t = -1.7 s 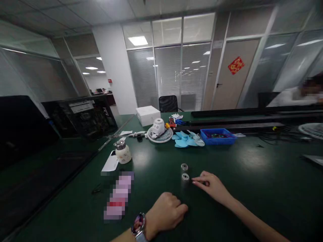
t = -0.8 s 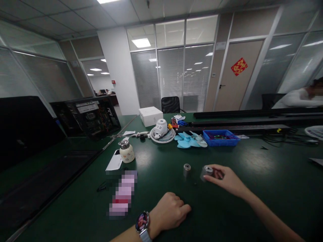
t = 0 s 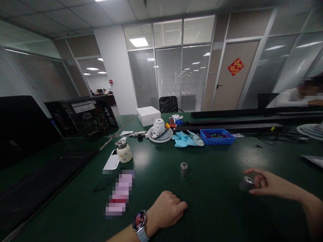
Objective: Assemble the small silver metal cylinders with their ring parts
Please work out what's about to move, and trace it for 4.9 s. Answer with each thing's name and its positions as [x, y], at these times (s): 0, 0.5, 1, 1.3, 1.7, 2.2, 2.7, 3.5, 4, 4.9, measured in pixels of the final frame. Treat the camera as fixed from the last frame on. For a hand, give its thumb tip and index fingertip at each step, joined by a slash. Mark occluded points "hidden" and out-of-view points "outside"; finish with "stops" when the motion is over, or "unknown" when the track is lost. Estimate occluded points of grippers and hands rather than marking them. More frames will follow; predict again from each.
silver metal cylinder: [247, 184] [245, 184] [245, 184] [245, 184] [245, 184] [246, 184] [251, 185] [260, 188] stops
tiny metal ring: [192, 182] [195, 179] [199, 176] [251, 176] [246, 177] hidden hidden hidden hidden hidden
tiny metal ring: hidden hidden hidden hidden hidden hidden hidden [183, 165] [191, 179] [192, 179]
left hand: [183, 210]/[184, 209] [182, 210]/[184, 209] [183, 210]/[183, 210] [182, 210]/[183, 210] [182, 210]/[184, 210] [183, 211]/[185, 210] [183, 212]/[185, 210] [182, 212]/[183, 211] [172, 189]/[173, 188] [172, 185]/[173, 178]
right hand: [239, 181]/[238, 179] [192, 184]/[190, 177] [203, 177]/[200, 174] [254, 181]/[252, 177] [250, 182]/[247, 179] [248, 187]/[244, 177] [240, 171]/[241, 158] [184, 164]/[182, 164] [193, 179]/[192, 178] [182, 178]/[182, 171]

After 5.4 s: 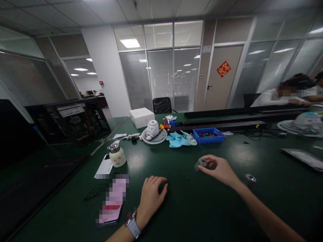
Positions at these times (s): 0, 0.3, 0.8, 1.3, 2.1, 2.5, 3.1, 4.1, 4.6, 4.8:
silver metal cylinder: [249, 181] [249, 181] [249, 181] [249, 181] [249, 181] [249, 181] [247, 181] [247, 180] [189, 177] [181, 180]
silver metal cylinder: [200, 164] [243, 164] [239, 172] stops
tiny metal ring: [187, 178] [187, 178] [187, 178] [210, 172] [244, 164] [241, 167] hidden hidden hidden hidden
left hand: [165, 184]/[167, 181] [166, 185]/[167, 181] [165, 186]/[168, 182] [165, 186]/[168, 182] [164, 186]/[168, 183] [164, 186]/[168, 183] [164, 187]/[168, 183] [164, 187]/[168, 185] [169, 188]/[171, 181] [172, 191]/[173, 181]
right hand: [201, 167]/[200, 161] [241, 162]/[245, 160] [238, 170]/[243, 170] [190, 177]/[187, 171] [248, 166]/[245, 163] [245, 168]/[241, 167] [253, 172]/[254, 172] [252, 186]/[245, 178] [190, 184]/[187, 173] [180, 187]/[177, 176]

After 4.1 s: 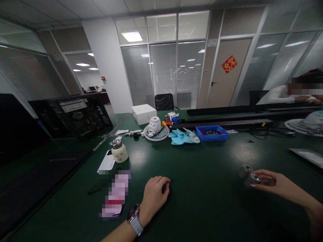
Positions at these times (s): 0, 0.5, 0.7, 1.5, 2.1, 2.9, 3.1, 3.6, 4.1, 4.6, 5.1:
silver metal cylinder: [252, 180] [192, 176] [184, 178] [183, 180] [180, 179] [183, 181] [186, 181] [233, 175] [258, 186] stops
tiny metal ring: hidden hidden hidden [182, 175] [187, 178] stops
left hand: [166, 184]/[171, 182] [171, 185]/[173, 178] [174, 188]/[175, 178] [185, 186]/[184, 178] [182, 186]/[181, 178] [168, 185]/[172, 173] [166, 185]/[171, 174] [167, 185]/[172, 176] [167, 185]/[172, 177] [167, 185]/[172, 179] [166, 186]/[172, 183]
right hand: [257, 185]/[249, 177] [193, 182]/[189, 171] [182, 185]/[179, 174] [184, 176]/[181, 175] [189, 179]/[188, 177] [182, 181]/[180, 177] [185, 177]/[182, 181] [230, 178]/[234, 174] [260, 192]/[258, 185] [200, 177]/[197, 169] [189, 179]/[188, 178]

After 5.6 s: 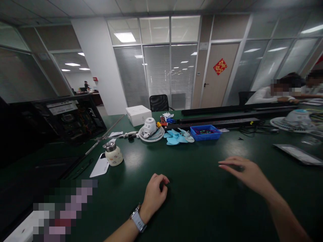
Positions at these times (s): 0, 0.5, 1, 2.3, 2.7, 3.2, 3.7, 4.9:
silver metal cylinder: [236, 168] [236, 168] [236, 168] [226, 154] [181, 177] [179, 179] [179, 189] [182, 179]
tiny metal ring: [219, 164] [245, 175] [248, 177] hidden hidden hidden hidden hidden
left hand: [163, 186]/[168, 184] [163, 186]/[168, 184] [163, 186]/[169, 184] [164, 187]/[169, 185] [165, 187]/[171, 183] [174, 174]/[176, 169] [176, 176]/[180, 175] [171, 181]/[172, 179]
right hand: [222, 169]/[219, 165] [248, 179]/[245, 176] [252, 181]/[249, 177] [221, 160]/[218, 150] [179, 183]/[175, 173] [177, 182]/[174, 172] [178, 190]/[175, 181] [180, 185]/[177, 174]

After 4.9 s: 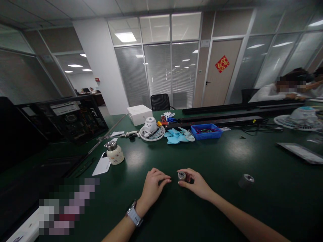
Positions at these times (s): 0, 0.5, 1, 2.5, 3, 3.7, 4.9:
silver metal cylinder: [182, 177] [183, 178] [183, 178] [235, 166] stops
tiny metal ring: [171, 179] [173, 183] hidden hidden [178, 190] [191, 173] hidden
left hand: [171, 180]/[172, 178] [173, 184]/[175, 182] [174, 186]/[174, 179] [172, 183]/[174, 180] [177, 190]/[178, 193] [179, 193]/[176, 196] [179, 195]/[177, 195]
right hand: [179, 183]/[177, 173] [180, 183]/[178, 173] [182, 185]/[183, 166] [234, 168]/[237, 164] [181, 195]/[177, 190] [197, 173]/[194, 170] [245, 172]/[242, 165]

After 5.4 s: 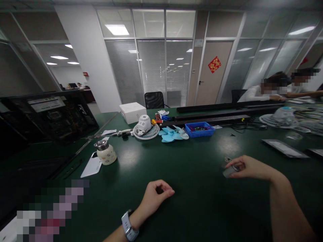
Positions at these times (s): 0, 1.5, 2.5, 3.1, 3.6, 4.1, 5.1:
silver metal cylinder: [231, 171] [171, 184] [175, 178] [182, 173] [232, 173] stops
left hand: [175, 190]/[172, 191] [167, 181]/[170, 178] [166, 184]/[166, 178] [166, 185]/[165, 175] [165, 185]/[165, 177] [166, 184]/[162, 169] [173, 189]/[161, 186]
right hand: [227, 175]/[222, 167] [169, 192]/[167, 180] [173, 180]/[171, 175] [181, 173]/[182, 169] [235, 176]/[236, 169] [224, 166]/[222, 160] [173, 193]/[169, 193]

